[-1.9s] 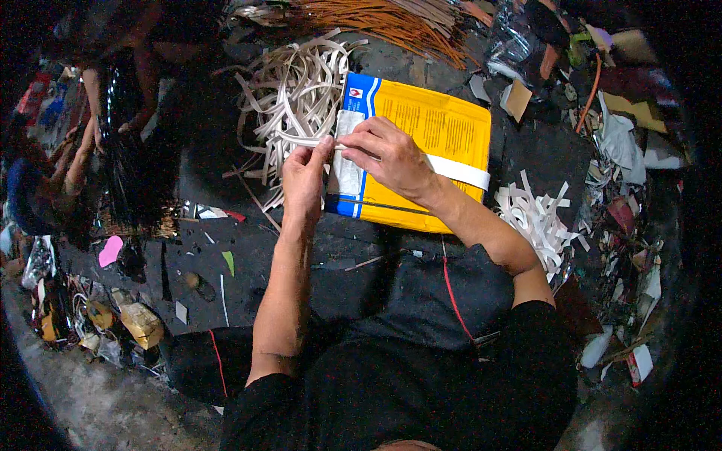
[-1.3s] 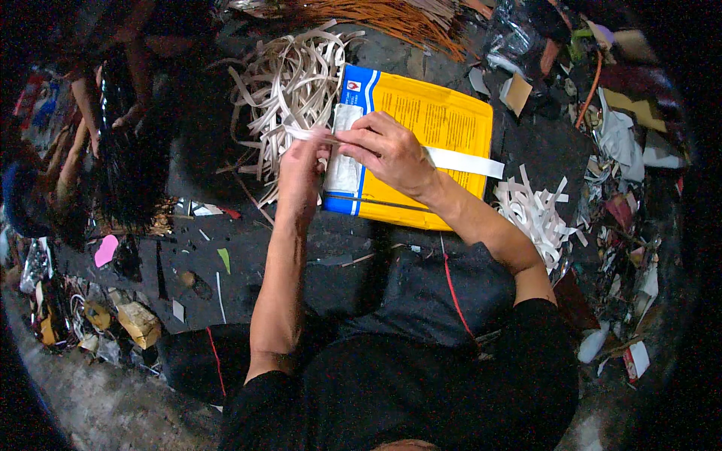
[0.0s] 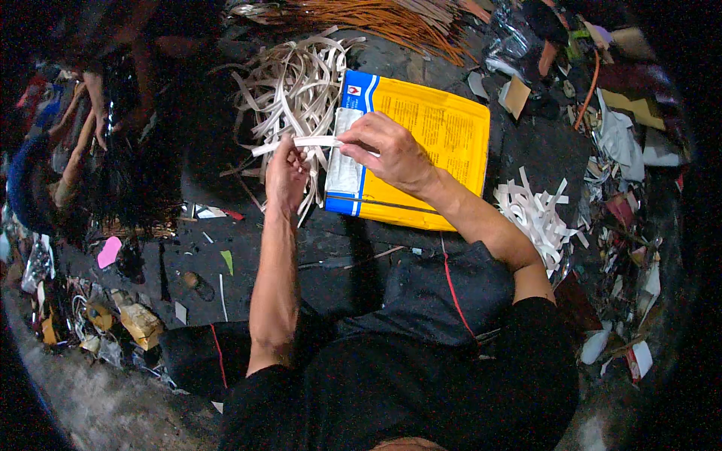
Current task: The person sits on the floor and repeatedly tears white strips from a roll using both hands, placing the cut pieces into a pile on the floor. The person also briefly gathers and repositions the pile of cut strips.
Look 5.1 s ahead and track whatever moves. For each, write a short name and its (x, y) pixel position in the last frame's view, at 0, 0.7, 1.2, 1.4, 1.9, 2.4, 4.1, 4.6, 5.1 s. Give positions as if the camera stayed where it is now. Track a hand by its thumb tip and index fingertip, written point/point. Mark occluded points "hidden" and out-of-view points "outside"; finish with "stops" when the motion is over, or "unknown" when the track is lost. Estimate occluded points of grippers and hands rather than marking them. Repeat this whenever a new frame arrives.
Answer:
white strip: (322, 141) (322, 143) (312, 143) (303, 146) (291, 149) (272, 84) (192, 158) (240, 148) outside
left hand: (284, 135)/(299, 141) (317, 136)/(317, 153) (299, 141)/(303, 151) (295, 144)/(298, 152) (286, 148)/(288, 159) (252, 74)/(260, 74) (199, 161)/(199, 162) (225, 129)/(229, 116) outside
right hand: (347, 151)/(346, 140) (360, 149)/(361, 141) (358, 150)/(359, 142) (347, 148)/(349, 142) (351, 150)/(352, 144) (373, 146)/(377, 140) (371, 152)/(366, 136) (370, 150)/(366, 133) (493, 148)/(500, 121)

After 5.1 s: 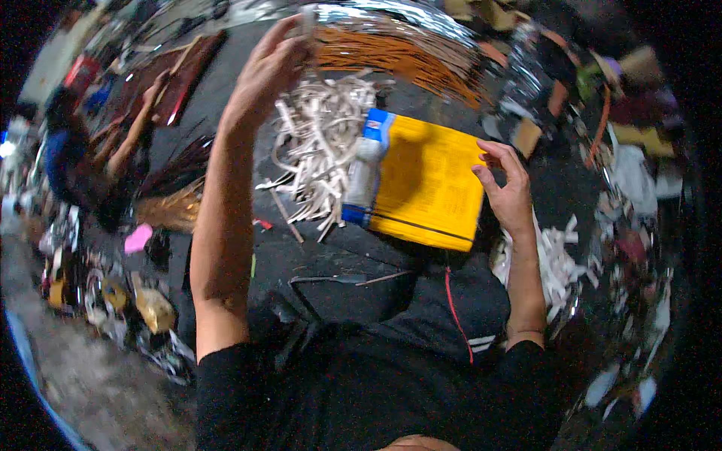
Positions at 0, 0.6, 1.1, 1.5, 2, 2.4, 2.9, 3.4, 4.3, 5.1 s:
yellow and blue metal tin: (415, 180) (412, 177) (430, 168) (425, 164) stops
white strip: hidden hidden hidden hidden (507, 247) (457, 211) (419, 171) (449, 179) (438, 176) (444, 179)
left hand: (297, 43)/(303, 29) (318, 147)/(325, 142) (339, 133)/(343, 131) (329, 134)/(328, 122) (476, 217)/(481, 203) (393, 204)/(385, 203) (359, 157)/(355, 158) (362, 153)/(361, 156) (361, 155)/(362, 158) (351, 155)/(354, 158)
right hand: (473, 168)/(480, 145) (486, 215)/(484, 199) (469, 176)/(470, 164) (506, 249)/(515, 242) (503, 260)/(508, 237) (518, 219)/(518, 220) (452, 165)/(455, 159) (381, 155)/(377, 148) (372, 162)/(374, 155) (378, 163)/(376, 155)

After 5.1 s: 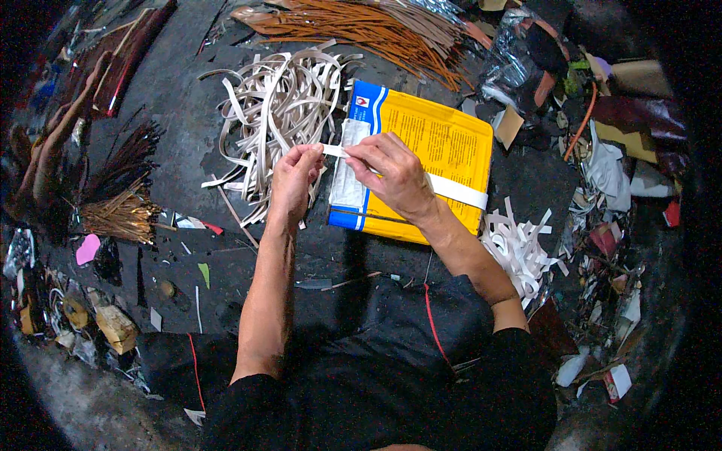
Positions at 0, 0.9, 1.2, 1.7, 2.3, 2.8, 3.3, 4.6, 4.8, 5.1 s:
white strip: (435, 185) (433, 186) (435, 187) (431, 187) (378, 174) (366, 169) (362, 167) (346, 156) (342, 155) (324, 154)
left hand: (317, 147)/(320, 150) (330, 149)/(334, 163) (318, 146)/(322, 156) (296, 141)/(298, 148) (325, 146)/(329, 157) (298, 142)/(301, 150) (331, 151)/(332, 164) (337, 150)/(337, 154) stops

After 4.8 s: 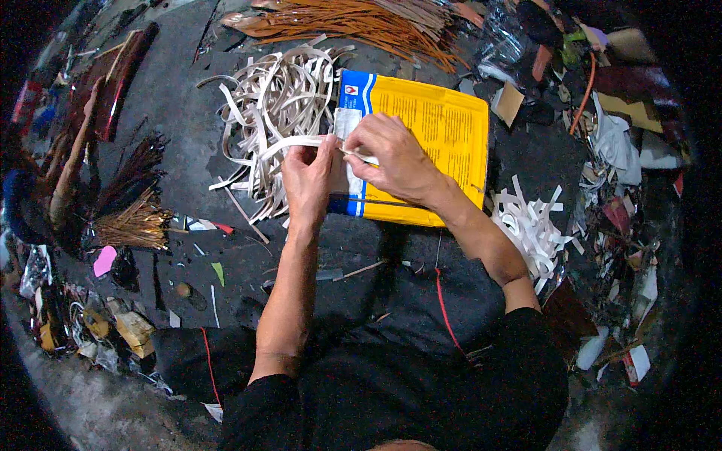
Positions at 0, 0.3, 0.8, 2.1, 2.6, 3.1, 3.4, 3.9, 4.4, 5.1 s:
white strip: (338, 143) (321, 144) (314, 146) (297, 148) (290, 151) (285, 120) (218, 67) hidden hidden hidden
white strip: hidden hidden hidden hidden hidden hidden hidden hidden (511, 219) (451, 201)
left hand: (332, 137)/(332, 142) (331, 141)/(332, 145) (331, 140)/(337, 150) (316, 143)/(320, 156) (305, 146)/(309, 157) (272, 104)/(273, 103) (215, 90)/(214, 71) (271, 121)/(273, 106) (444, 217)/(445, 181) (347, 170)/(338, 173)
right hand: (354, 158)/(358, 147) (360, 157)/(362, 145) (351, 154)/(354, 146) (356, 156)/(357, 149) (358, 158)/(352, 149) (362, 171)/(353, 138) (477, 176)/(476, 162) (499, 233)/(503, 225) (517, 226)/(515, 224) (519, 225)/(519, 223)

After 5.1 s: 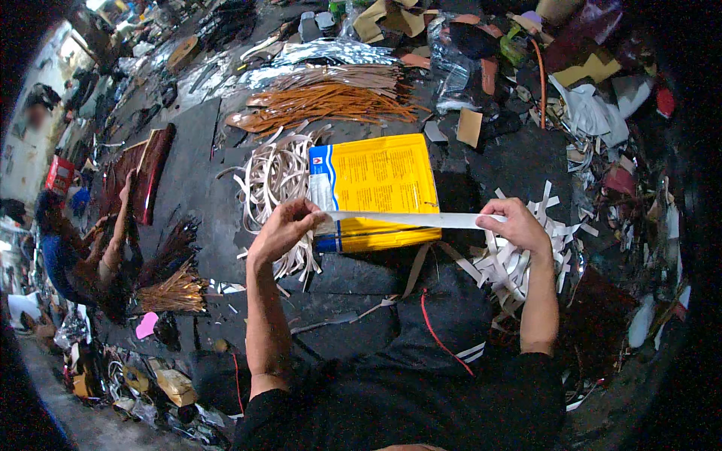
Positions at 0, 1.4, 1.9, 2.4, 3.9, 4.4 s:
white strip: (406, 220) (393, 202) (390, 202) (393, 201) (352, 205) (348, 207)
left hand: (320, 217)/(317, 221) (311, 199)/(314, 208) (312, 203)/(316, 207) (309, 205)/(316, 208) (286, 206)/(303, 208) (312, 203)/(319, 209)
right hand: (480, 221)/(483, 221) (328, 210)/(322, 201) stops

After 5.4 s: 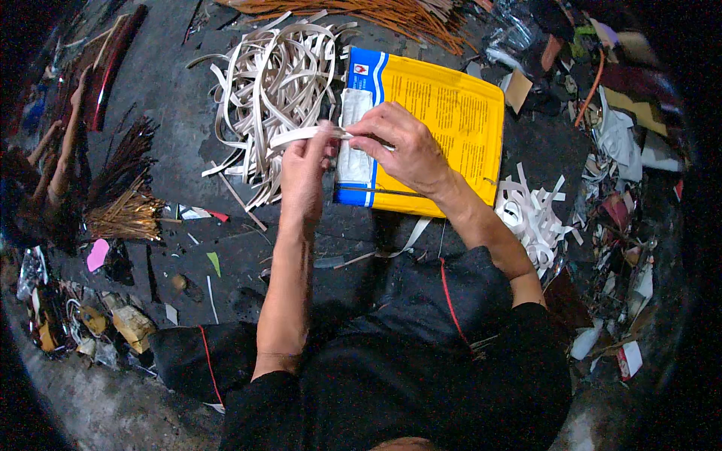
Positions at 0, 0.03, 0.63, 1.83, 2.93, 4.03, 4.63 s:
white strip: (344, 134) (342, 132) (319, 130) (272, 104) hidden hidden hidden
white strip: (416, 232) (416, 232) (416, 232) (416, 232) (443, 219) (446, 167) (459, 159)
left hand: (317, 122)/(326, 137) (330, 124)/(335, 140) (305, 127)/(309, 136) (222, 95)/(239, 89) (398, 158)/(397, 138) (326, 132)/(317, 118) (335, 126)/(331, 128)
right hand: (358, 142)/(356, 130) (359, 141)/(356, 129) (365, 140)/(365, 130) (380, 142)/(378, 130) (460, 213)/(467, 203) (526, 165)/(531, 159) (362, 130)/(358, 118)

